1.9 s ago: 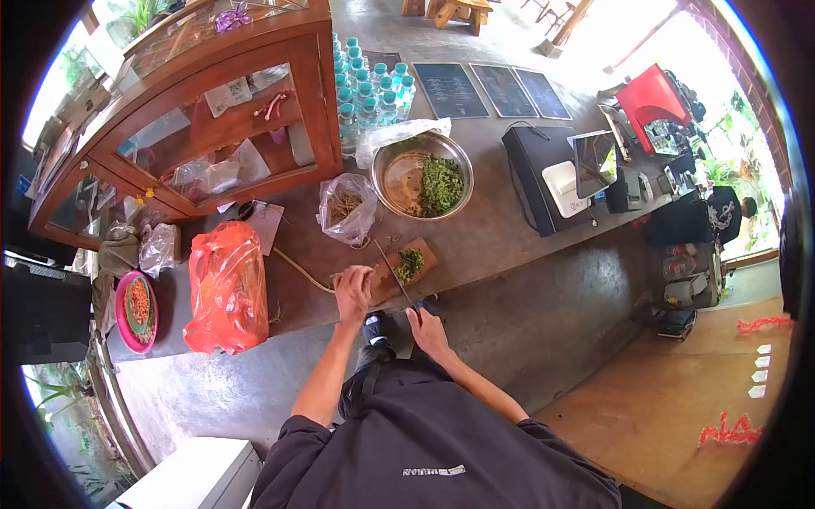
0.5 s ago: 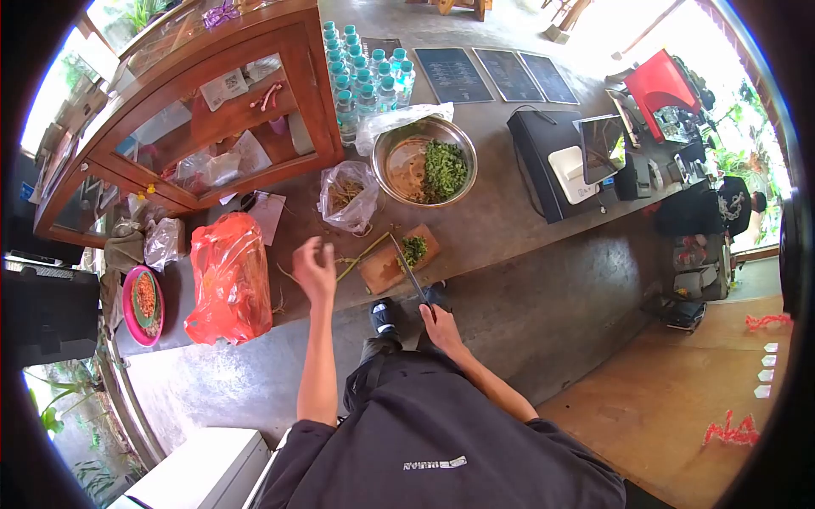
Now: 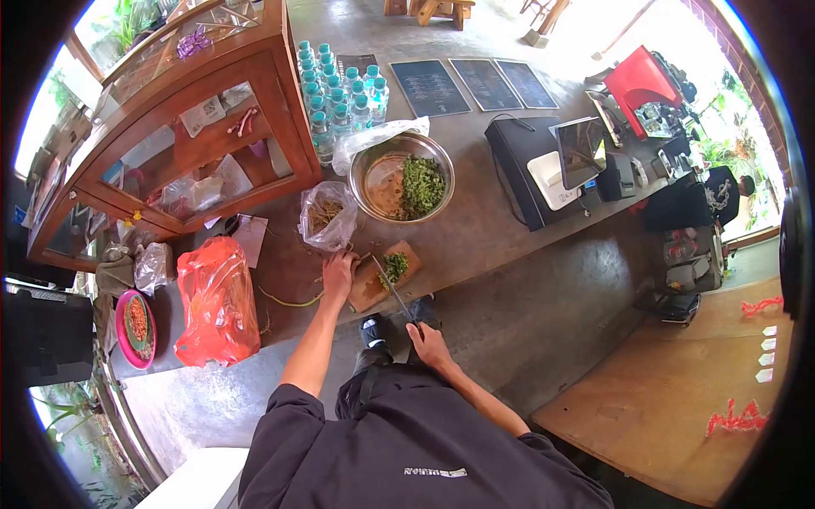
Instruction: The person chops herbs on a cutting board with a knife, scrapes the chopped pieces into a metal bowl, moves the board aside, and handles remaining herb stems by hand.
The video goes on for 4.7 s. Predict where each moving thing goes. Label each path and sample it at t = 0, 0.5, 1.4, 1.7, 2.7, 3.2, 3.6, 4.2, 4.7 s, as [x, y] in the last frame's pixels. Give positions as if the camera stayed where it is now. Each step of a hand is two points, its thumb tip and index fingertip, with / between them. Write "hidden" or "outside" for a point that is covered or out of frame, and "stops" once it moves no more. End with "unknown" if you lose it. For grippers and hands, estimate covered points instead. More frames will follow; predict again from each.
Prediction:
long green bean: [313, 300] [314, 313] [322, 331] stops
left hand: [358, 261]/[356, 257] [361, 301]/[363, 296] [369, 300]/[372, 289] stops
right hand: [409, 325]/[417, 336] [407, 322]/[415, 332] [407, 328]/[405, 314] [407, 328]/[405, 314] [396, 309]/[395, 294] stops

